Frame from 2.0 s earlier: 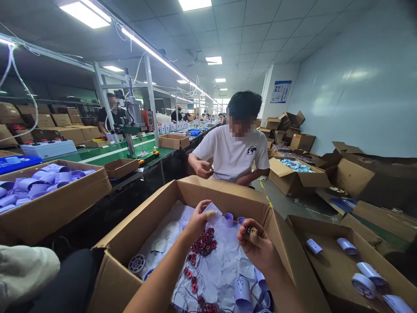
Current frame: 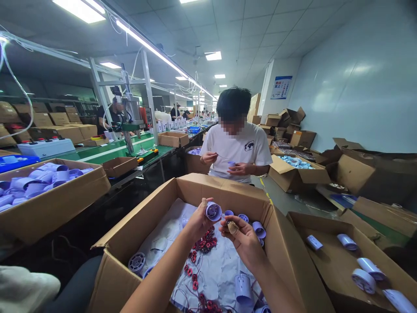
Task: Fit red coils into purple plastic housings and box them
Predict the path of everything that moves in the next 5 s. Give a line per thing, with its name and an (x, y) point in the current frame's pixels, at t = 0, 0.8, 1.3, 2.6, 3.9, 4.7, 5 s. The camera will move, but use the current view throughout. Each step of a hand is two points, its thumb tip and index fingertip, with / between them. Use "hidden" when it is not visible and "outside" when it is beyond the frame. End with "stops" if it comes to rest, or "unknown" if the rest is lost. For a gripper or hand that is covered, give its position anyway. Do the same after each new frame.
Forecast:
purple plastic housing: (213, 211) (215, 211) (218, 214) (226, 225) (253, 208) (321, 246) (321, 246)
purple plastic housing: (184, 223) (184, 223) (184, 223) (184, 223) (184, 223) (184, 223) (198, 205)
left hand: (206, 197)/(213, 199) (206, 198)/(213, 199) (211, 200)/(217, 201) (224, 208)/(232, 215) (217, 192)/(210, 191) (185, 223)/(183, 217) (203, 216)/(200, 207)
right hand: (230, 224)/(226, 219) (231, 224)/(228, 218) (228, 219)/(226, 214) (231, 227)/(229, 220) (255, 210)/(256, 209) (209, 264)/(213, 264) (217, 283)/(219, 277)

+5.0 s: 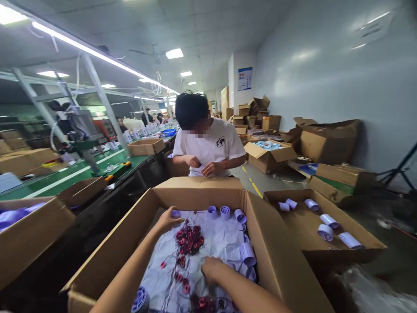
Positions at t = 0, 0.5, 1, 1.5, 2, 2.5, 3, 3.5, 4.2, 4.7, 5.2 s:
purple plastic housing: (175, 214) (193, 226) (189, 228) (188, 228) (185, 222) (188, 242) (184, 235) (181, 228) (185, 230) (184, 231) (188, 234)
red coil with wires: hidden hidden hidden (200, 288) (217, 216) (212, 218) (210, 220) (213, 219) (205, 233) (207, 231) (204, 236)
left hand: (184, 223)/(181, 213) (199, 239)/(202, 222) (198, 239)/(199, 222) (193, 240)/(196, 220) (191, 235)/(194, 214) (191, 251)/(204, 218) (185, 242)/(197, 211) (182, 240)/(192, 211) (185, 244)/(196, 221) (186, 243)/(195, 222) (191, 247)/(200, 227)
right hand: (210, 283)/(209, 277) outside outside (207, 300)/(202, 299) (215, 217)/(216, 213) (209, 221)/(217, 219) (205, 223)/(204, 217) (208, 224)/(210, 218) (194, 240)/(196, 235) (197, 238)/(199, 233) (197, 240)/(193, 232)

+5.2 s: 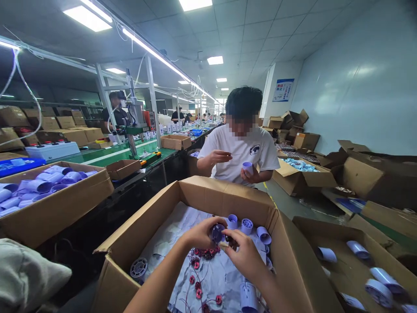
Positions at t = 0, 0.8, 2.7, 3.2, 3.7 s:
left hand: (215, 248)/(226, 231) (218, 251)/(231, 224) unknown
right hand: (223, 243)/(218, 233) (226, 239)/(220, 234) (240, 216)/(236, 218) unknown

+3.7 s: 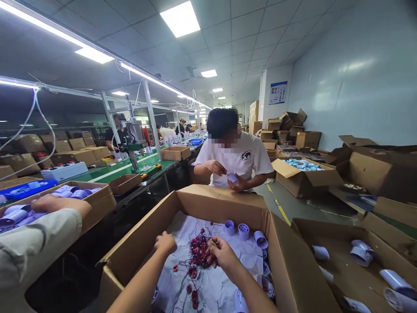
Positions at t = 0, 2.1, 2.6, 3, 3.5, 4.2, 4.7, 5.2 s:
purple plastic housing: hidden (205, 246) (197, 220) (197, 222) (202, 223) (211, 230) stops
red coil with wires: (211, 249) (222, 235) (225, 229) (211, 238) (210, 239) (219, 232) (217, 236) (217, 236)
left hand: (185, 241)/(184, 233) (205, 249)/(211, 233) (197, 216)/(197, 213) (194, 211)/(203, 212) (198, 212)/(205, 213) (210, 223)/(214, 220) (210, 230)/(215, 220) (213, 226)/(219, 218)
right hand: (206, 241)/(210, 246) (221, 233)/(220, 235) (227, 228)/(224, 227) (211, 239)/(209, 237) (209, 240)/(207, 238) (218, 234)/(215, 229) (216, 236)/(214, 235) (220, 235)/(221, 230)

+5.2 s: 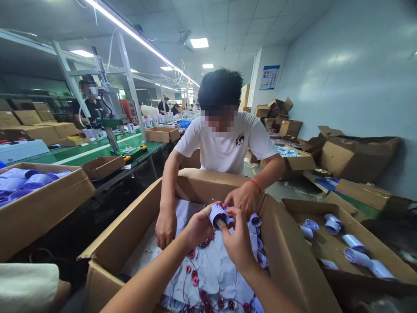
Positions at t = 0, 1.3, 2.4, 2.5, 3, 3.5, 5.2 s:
purple plastic housing: (218, 217) (219, 220) (285, 197) hidden hidden hidden hidden
right hand: (223, 220)/(224, 214) (219, 220)/(223, 217) (274, 196)/(264, 197) (246, 199)/(245, 205) (199, 277)/(215, 273) unknown

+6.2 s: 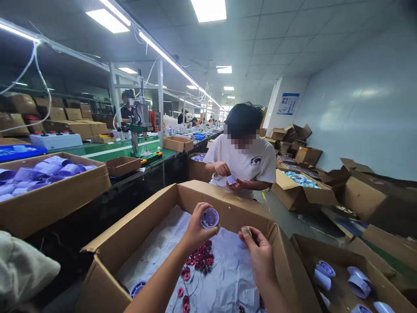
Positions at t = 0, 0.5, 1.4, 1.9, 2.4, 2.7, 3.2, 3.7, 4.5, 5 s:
purple plastic housing: (210, 218) (217, 233) (211, 230) (209, 230) (209, 225) (209, 229) (210, 232) (219, 243) (221, 246) (223, 245)
red coil with wires: (243, 233) (234, 238) (233, 236) (237, 236) (227, 243) (223, 245) stops
left hand: (216, 227)/(214, 211) (221, 242)/(226, 219) (211, 236)/(220, 217) (211, 246)/(217, 221) (206, 240)/(214, 220) (207, 244)/(214, 226) (206, 247)/(216, 230) (213, 261)/(225, 244) (215, 261)/(227, 244) (216, 260)/(228, 242)
right hand: (244, 229)/(244, 229) (231, 237)/(230, 230) (235, 239)/(232, 231) (234, 237)/(232, 229) (225, 249)/(222, 241) (220, 251)/(218, 242) (221, 252)/(215, 244) (226, 253)/(217, 246) (222, 245)/(220, 244) (228, 249)/(221, 241)

